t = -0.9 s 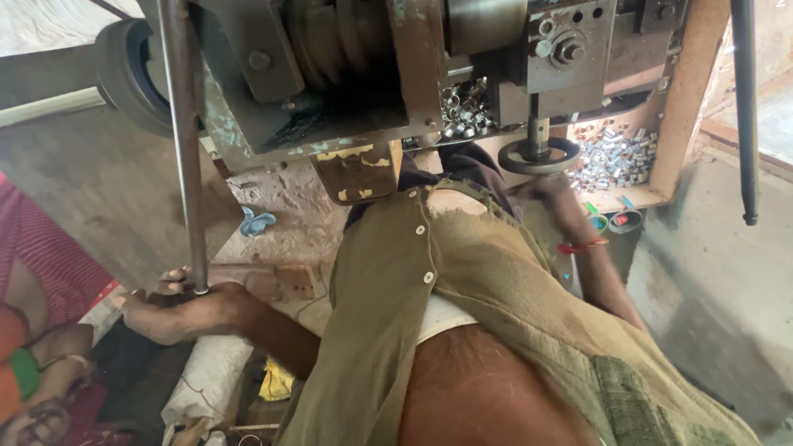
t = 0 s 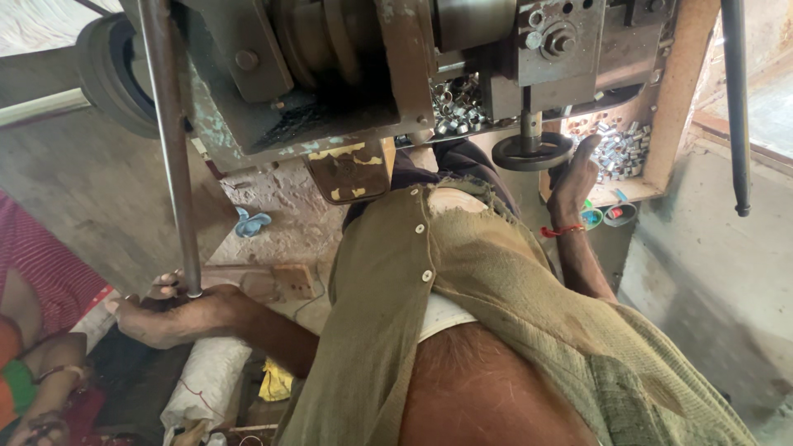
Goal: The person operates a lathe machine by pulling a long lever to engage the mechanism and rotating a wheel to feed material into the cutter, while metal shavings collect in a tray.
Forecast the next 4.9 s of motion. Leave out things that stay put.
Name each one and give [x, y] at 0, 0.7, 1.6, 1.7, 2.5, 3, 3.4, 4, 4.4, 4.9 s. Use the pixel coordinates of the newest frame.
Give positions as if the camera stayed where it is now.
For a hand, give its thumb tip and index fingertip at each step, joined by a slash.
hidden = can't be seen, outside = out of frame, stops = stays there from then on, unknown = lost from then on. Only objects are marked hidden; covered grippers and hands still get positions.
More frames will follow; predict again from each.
left hand: [123, 319]/[122, 293] [124, 315]/[126, 286] [114, 319]/[119, 291] [115, 320]/[120, 291] [125, 322]/[121, 290] [136, 315]/[128, 310] [125, 312]/[116, 303] [136, 317]/[120, 291] [131, 321]/[128, 293] [169, 287]/[131, 312]
right hand: [601, 138]/[550, 148] [503, 166]/[506, 164] [557, 148]/[533, 150] [575, 144]/[543, 142] [543, 155]/[535, 153] [515, 155]/[507, 150] [514, 163]/[516, 150] [600, 141]/[551, 149] [508, 160]/[500, 162] [514, 157]/[510, 153]

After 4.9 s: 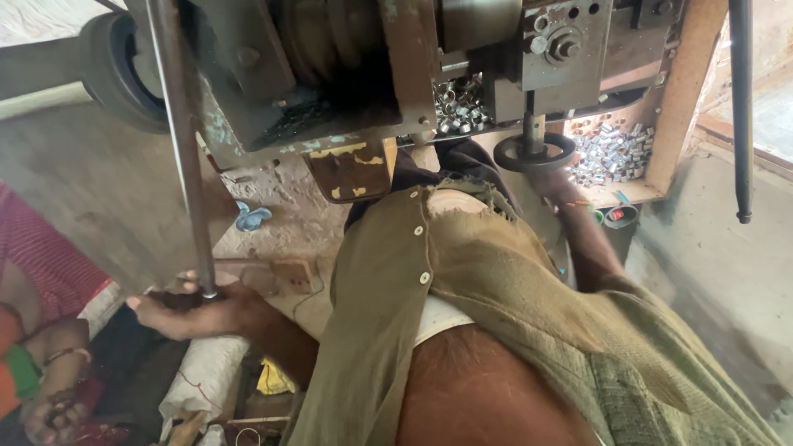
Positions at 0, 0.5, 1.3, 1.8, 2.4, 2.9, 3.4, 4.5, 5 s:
long steel lever: [186, 149] [176, 140] [173, 145] [170, 141] [181, 140] [172, 144] [171, 146] [182, 144] [173, 148]
left hand: [167, 284]/[129, 308] [121, 307]/[125, 280] [125, 314]/[124, 284] [145, 301]/[124, 289] [147, 282]/[117, 292] [136, 307]/[124, 293] [125, 313]/[119, 296] [144, 293]/[126, 290] [132, 319]/[126, 291]
right hand: [516, 157]/[512, 152] [532, 160]/[523, 147] [601, 140]/[553, 145] [549, 168]/[535, 173] [517, 176]/[518, 172] [560, 153]/[540, 150] [599, 140]/[551, 152] [518, 172]/[515, 173] [560, 154]/[535, 161]

